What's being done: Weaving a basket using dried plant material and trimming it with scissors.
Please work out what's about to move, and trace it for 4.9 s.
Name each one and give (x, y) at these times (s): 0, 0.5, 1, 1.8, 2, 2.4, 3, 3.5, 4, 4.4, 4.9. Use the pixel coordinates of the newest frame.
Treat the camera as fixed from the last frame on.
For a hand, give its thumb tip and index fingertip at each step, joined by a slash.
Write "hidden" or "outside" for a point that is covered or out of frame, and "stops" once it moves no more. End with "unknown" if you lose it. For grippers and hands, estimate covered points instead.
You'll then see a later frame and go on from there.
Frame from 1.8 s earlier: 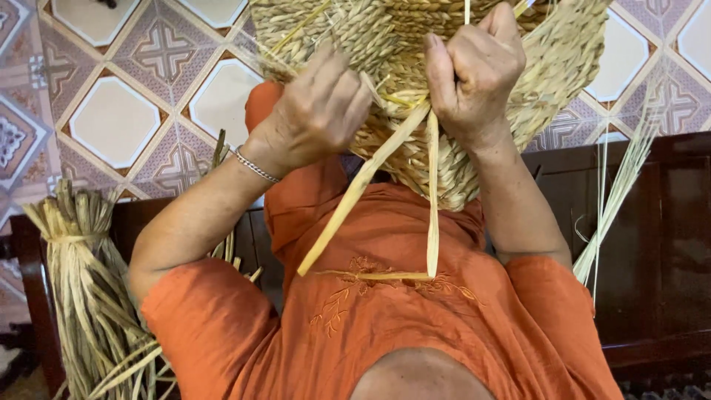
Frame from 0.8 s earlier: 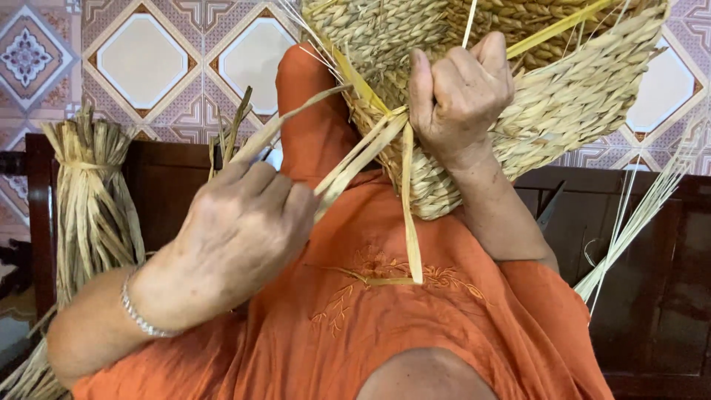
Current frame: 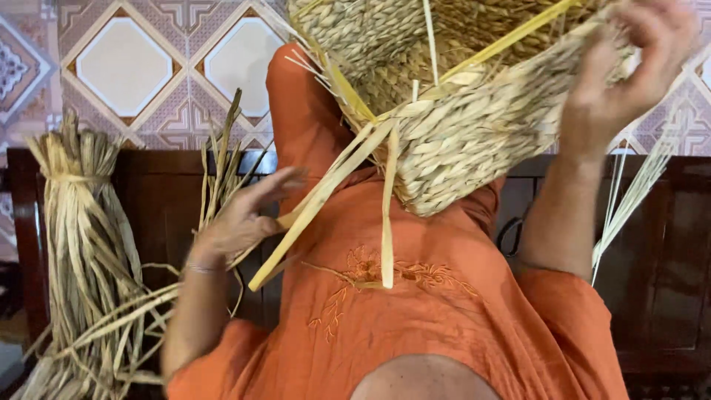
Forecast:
woven rectangular straw basket: (455, 83) (454, 72) (444, 56) (431, 29) (381, 28) (377, 58) (435, 58) (426, 67) (426, 67) (424, 70) (405, 73)
large black scissors: (514, 226) (514, 226) (514, 226) (514, 226) (514, 226) (530, 225) (551, 225) (519, 117) (519, 94) (522, 84) (480, 52)
left hand: (289, 232)/(292, 170) (406, 184)/(359, 86) (341, 67)/(290, 11) (278, 42)/(264, 39) (274, 48)/(269, 46) (277, 60)/(273, 68) (302, 35)/(302, 22) (343, 117)/(329, 113) (393, 33)/(393, 32) (402, 33)/(398, 31) (369, 28)/(371, 28)
right hand: (595, 39)/(617, 22) (624, 37)/(582, 55) (561, 88)/(547, 98) (518, 68)/(532, 44) (538, 169)/(548, 172) (513, 245)/(537, 237) (528, 223)/(547, 223) (492, 141)/(531, 103) (511, 122)/(535, 81) (507, 114)/(525, 70) (475, 86)/(486, 28)

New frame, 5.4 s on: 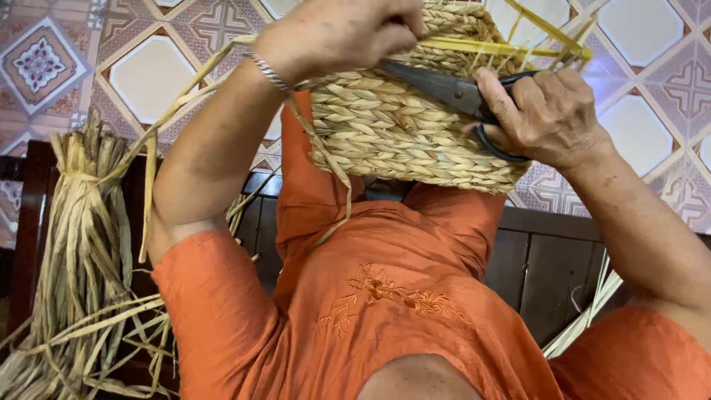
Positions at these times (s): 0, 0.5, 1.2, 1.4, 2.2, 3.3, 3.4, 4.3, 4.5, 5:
woven rectangular straw basket: (424, 100) (437, 96) (436, 93) (439, 87) (449, 92) (451, 97) (451, 97) (476, 117) stops
large black scissors: (469, 98) (587, 127) (618, 111) (653, 120) outside outside outside outside (666, 187) (608, 186)
left hand: (413, 37)/(411, 33) (468, 41)/(466, 29) (487, 39)/(470, 36) (482, 12)/(475, 12) (535, 44)/(527, 35) unknown
right hand: (479, 122)/(480, 74) (552, 166)/(575, 129) (522, 164)/(551, 117) (528, 171)/(556, 133) (539, 158)/(586, 116) (569, 209)/(617, 178) (577, 216)/(629, 185) (578, 223)/(623, 182) (572, 205)/(612, 163) (527, 179)/(538, 132)

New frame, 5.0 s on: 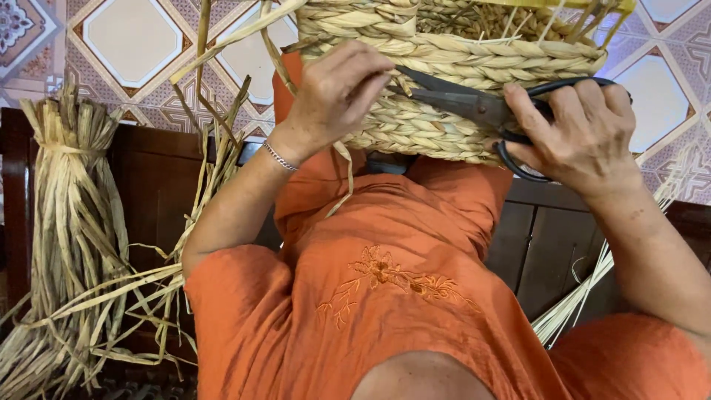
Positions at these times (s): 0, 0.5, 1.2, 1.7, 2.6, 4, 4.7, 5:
woven rectangular straw basket: (444, 72) (439, 73) (442, 73) (437, 78) (435, 71) (392, 44) stops
large black scissors: (491, 111) (484, 104) (526, 74) (488, 15) outside (504, 100) (483, 175) (478, 141)
left hand: (385, 76)/(389, 67) (390, 94)/(395, 85) (300, 68)/(301, 59) (335, 102)/(328, 75) (291, 123)/(293, 113) (354, 126)/(315, 66) (349, 111)/(350, 60) (355, 106)/(353, 68)
right hand: (497, 140)/(509, 87) (496, 127)/(496, 77) (502, 132)/(546, 59) (490, 81)/(517, 1) (429, 16)/outside (512, 106)/(488, 111) (496, 184)/(473, 172) (492, 144)/(466, 141)

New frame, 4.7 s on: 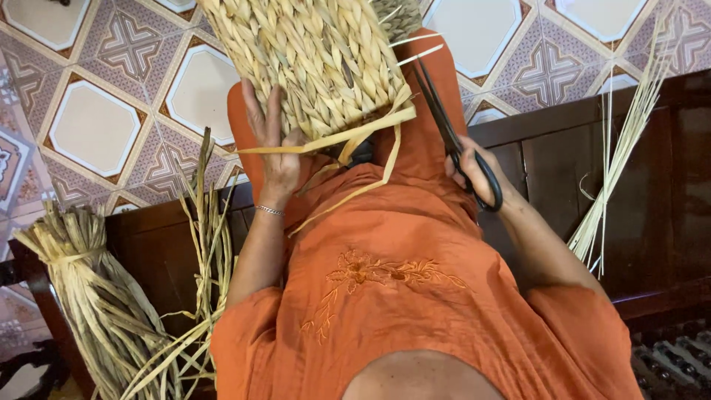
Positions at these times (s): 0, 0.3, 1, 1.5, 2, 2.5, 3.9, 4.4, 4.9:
woven rectangular straw basket: (311, 56) (311, 59) (309, 58) (308, 61) (304, 57) (304, 55) (306, 48) (300, 38) (295, 23)
large black scissors: (453, 144) (434, 113) (432, 115) (437, 111) (423, 75) (423, 80) (405, 21) (411, 14) outside
left hand: (297, 133)/(277, 86) (300, 126)/(284, 90) (299, 130)/(283, 94) (300, 131)/(285, 97) (299, 133)/(284, 98) (300, 135)/(286, 102) (305, 138)/(290, 104) stops
right hand: (466, 151)/(444, 143) (446, 114)/(426, 115) (431, 127)/(434, 139) (443, 115)/(430, 122) (425, 86)/(416, 87) (424, 91)/(423, 94) (408, 32)/(407, 44) (416, 17)/(410, 48) outside

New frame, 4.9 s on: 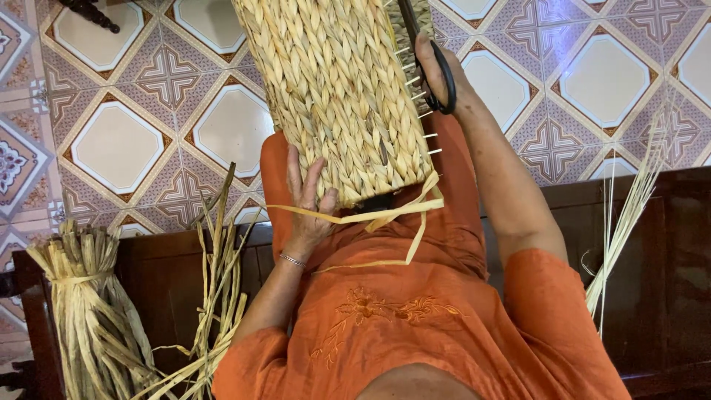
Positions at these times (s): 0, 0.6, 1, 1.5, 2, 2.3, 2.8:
woven rectangular straw basket: (336, 94) (331, 83) (330, 76) (333, 74) (329, 68) stops
large black scissors: (418, 40) (412, 33) (417, 30) (412, 2) outside outside outside
right hand: (424, 36)/(418, 71) (417, 28)/(418, 70) (422, 28)/(414, 66) outside/(408, 34) outside/(399, 12) outside/(398, 15) outside

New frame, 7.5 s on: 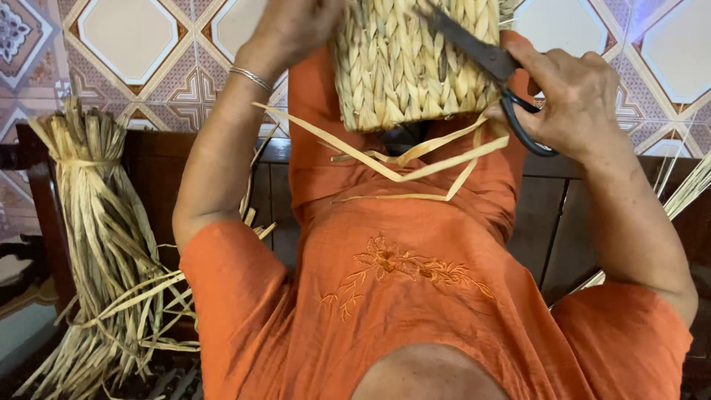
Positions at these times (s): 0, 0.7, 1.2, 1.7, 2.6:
woven rectangular straw basket: (413, 56) (409, 54) (402, 49) stops
large black scissors: (498, 64) (435, 77) (426, 71) (473, 47) (413, 54)
left hand: outside/(329, 3) (356, 19)/(352, 24) (358, 24)/(350, 23) (343, 39)/(342, 21) (344, 17)/(338, 14)
right hand: (484, 111)/(513, 45) (452, 119)/(448, 63) (435, 110)/(435, 51) (469, 93)/(493, 36) (422, 94)/(427, 36)

